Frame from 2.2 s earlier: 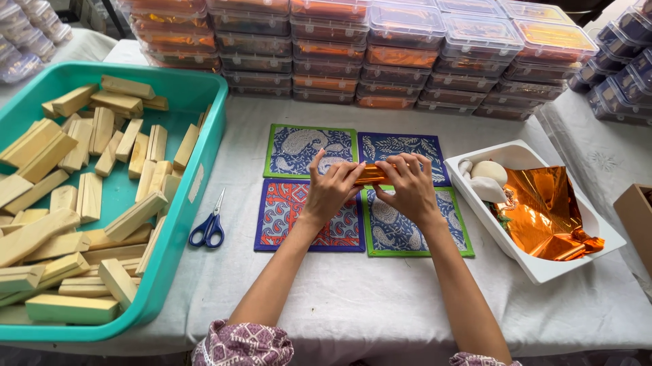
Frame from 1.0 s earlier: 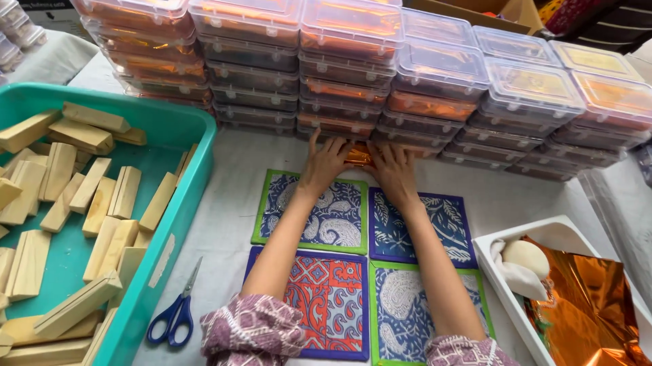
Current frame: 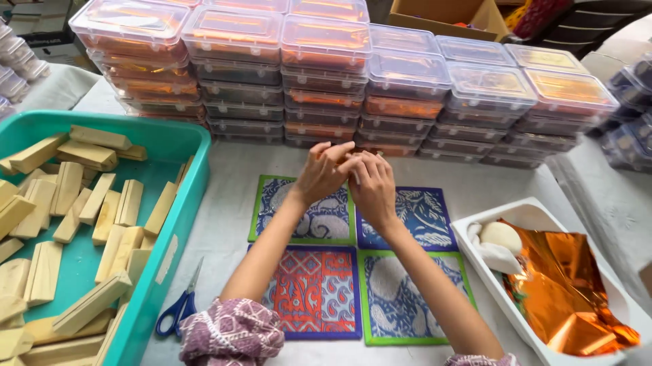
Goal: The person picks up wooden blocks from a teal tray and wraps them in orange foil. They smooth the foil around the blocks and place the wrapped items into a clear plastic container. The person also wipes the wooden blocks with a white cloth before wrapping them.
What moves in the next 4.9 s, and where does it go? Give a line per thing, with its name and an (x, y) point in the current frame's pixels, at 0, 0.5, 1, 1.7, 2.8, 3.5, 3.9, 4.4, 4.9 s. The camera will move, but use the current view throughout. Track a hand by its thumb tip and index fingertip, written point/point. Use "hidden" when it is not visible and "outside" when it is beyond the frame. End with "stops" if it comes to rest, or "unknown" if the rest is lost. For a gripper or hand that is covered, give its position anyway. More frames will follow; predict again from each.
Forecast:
grooved wooden block: (92, 303) (92, 303) (92, 303) (92, 303) (92, 303) (123, 240) (71, 202) (86, 188) (105, 170)
grooved wooden block: (44, 272) (44, 272) (44, 272) (44, 272) (44, 272) (44, 272) (44, 272) (92, 217) (116, 182)
left hand: (350, 163)/(357, 155) (282, 109)/(289, 99) (171, 198)/(141, 176) (141, 177)/(115, 177) (144, 237)/(132, 223) (161, 224)/(163, 206) (73, 170)/(49, 162) (102, 204)/(64, 176) (132, 206)/(107, 180)
right hand: (349, 175)/(349, 159) (328, 205)/(342, 175) (330, 198)/(343, 171) stops

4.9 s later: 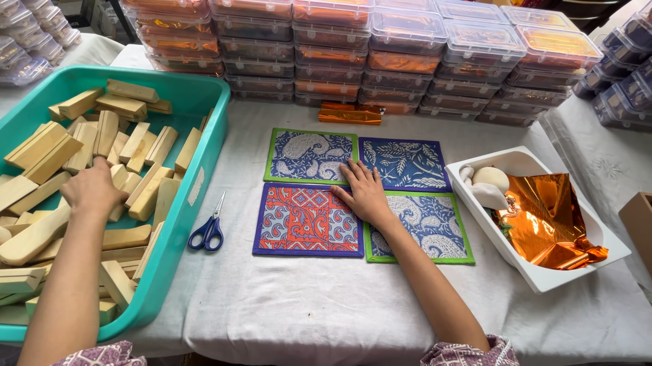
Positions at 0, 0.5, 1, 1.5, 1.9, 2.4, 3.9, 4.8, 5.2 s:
grooved wooden block: (107, 144) (127, 121) (348, 159) (350, 166) (355, 170) (354, 167) (359, 127) (374, 130) (406, 151)
grooved wooden block: (112, 169) (135, 131) (366, 177) (360, 179) stops
white cloth: (486, 194) (486, 194) (486, 194) (486, 194) (476, 180) (476, 173) (390, 138) (380, 140) (421, 130)
left hand: (129, 195)/(103, 169) (131, 145)/(107, 130) (367, 174)/(350, 153) (339, 153)/(339, 159) (351, 161)/(339, 156) (357, 175)/(349, 162) (358, 133)/(351, 123) (386, 162)/(365, 104) (393, 155)/(390, 146)
right hand: (332, 189)/(342, 164) (333, 189)/(342, 164) (395, 154)/(371, 153) (370, 152)/(374, 137) (474, 184)/(462, 173) (496, 150)/(497, 137) (411, 136)/(390, 125) (393, 128)/(381, 124) (433, 119)/(424, 123)

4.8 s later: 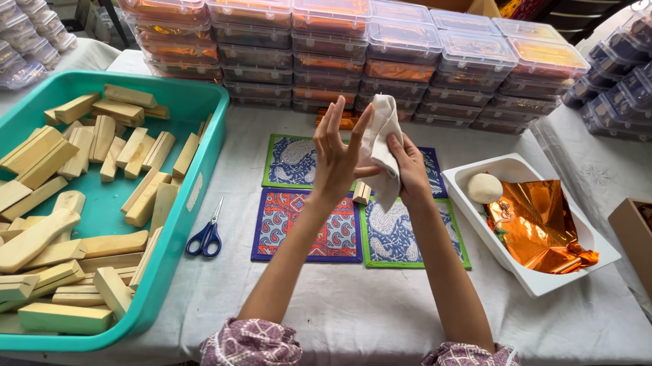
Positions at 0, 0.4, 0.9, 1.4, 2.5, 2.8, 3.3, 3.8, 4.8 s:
grooved wooden block: (375, 137) (408, 159) (413, 163) (384, 126) (371, 122) (370, 138) (419, 168) (379, 125) (356, 127)
white cloth: (382, 147) (423, 137) (412, 137) (388, 150) (382, 158) (388, 151) (428, 137) (383, 154) (470, 166)
left hand: (388, 170)/(369, 112) (396, 162)/(392, 153) (418, 194)/(414, 143) (393, 168)/(374, 118) (389, 160)/(380, 118) (386, 167)/(372, 104) (417, 198)/(423, 159) (398, 175)/(366, 106) (363, 122)/(345, 98)
right hand: (394, 135)/(382, 132) (434, 127)/(425, 130) (432, 133)/(407, 129) (401, 134)/(387, 131) (393, 139)/(379, 135) (394, 135)/(385, 133) (455, 127)/(435, 120) (399, 131)/(382, 128) (460, 158)/(472, 162)

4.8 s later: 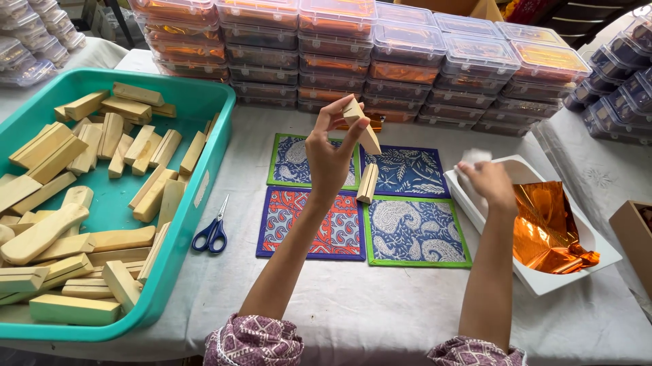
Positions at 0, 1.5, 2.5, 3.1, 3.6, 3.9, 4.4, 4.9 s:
grooved wooden block: (362, 127) (372, 142) (359, 176) (363, 182) (364, 182) (371, 172) (376, 177) (368, 195)
grooved wooden block: (368, 183) (386, 154) (377, 182) (374, 183) (373, 183) (381, 171) (381, 173) (372, 189)
white cloth: (473, 168) (490, 195) stops
left hand: (368, 123)/(351, 99) (384, 144)/(368, 123) (370, 174)/(363, 152) (374, 181)/(368, 159) (374, 182)/(371, 160) (374, 169)/(369, 148) (357, 182)/(356, 165) (344, 204)/(344, 186)
right hand: (463, 160)/(475, 165) (376, 166)/(385, 139) (376, 185)/(376, 166) (377, 190)/(379, 172) (375, 191)/(378, 171) (373, 192)/(378, 169) (385, 191)/(386, 171) (378, 211)/(380, 188)

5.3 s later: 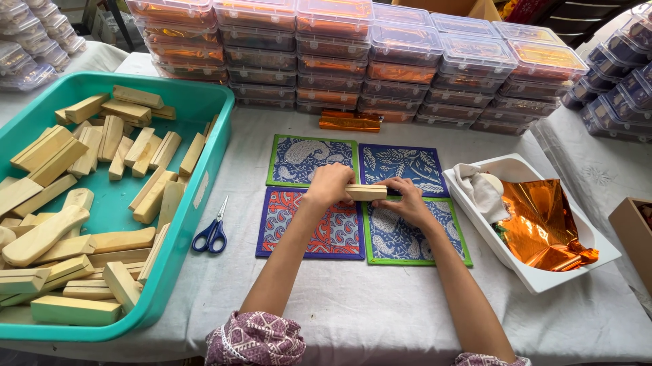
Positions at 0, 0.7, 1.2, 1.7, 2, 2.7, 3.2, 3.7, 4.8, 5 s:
right hand: (373, 209)/(375, 188) (373, 210)/(374, 190) (374, 208)/(375, 186) (373, 211)/(374, 189) (373, 211)/(374, 190) (373, 213)/(374, 192) (475, 150)/(477, 142) (553, 204)/(571, 200) (549, 199)/(552, 194) (552, 197)/(553, 194)

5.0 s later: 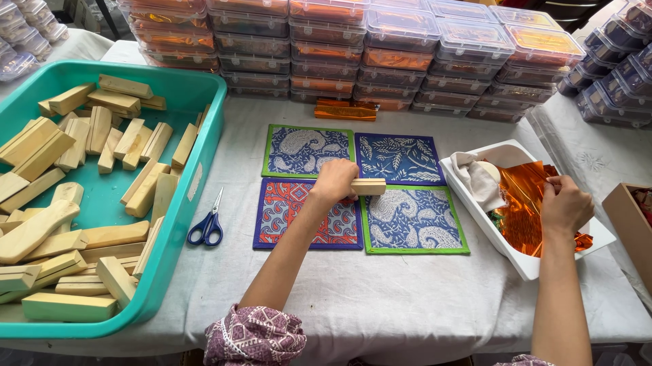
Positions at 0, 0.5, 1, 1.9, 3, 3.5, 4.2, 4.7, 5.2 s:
grooved wooden block: (367, 189) (366, 189) (366, 189) (367, 188) (353, 154) (350, 144) (354, 146) stops
grooved wooden block: (368, 182) (367, 182) (367, 182) (368, 181) (351, 147) (348, 135) (353, 137) stops
orange foil sheet with silver back: (526, 200) (524, 202) (526, 197) (542, 183) (462, 109) (370, 181) (368, 173) (368, 182) (380, 179)
left hand: (354, 199)/(352, 181) (354, 199)/(352, 182) (353, 199)/(352, 182) (354, 198)/(351, 182) (341, 167)/(338, 152) (337, 155)/(334, 138) (342, 160)/(338, 140) stops
right hand: (549, 184)/(550, 181) (533, 186)/(538, 189) (544, 187)/(552, 185) (582, 181)/(585, 187) (436, 135)/(440, 131) (346, 199)/(342, 192) (359, 199)/(354, 201) (369, 174)/(362, 169) (376, 186)/(381, 174)

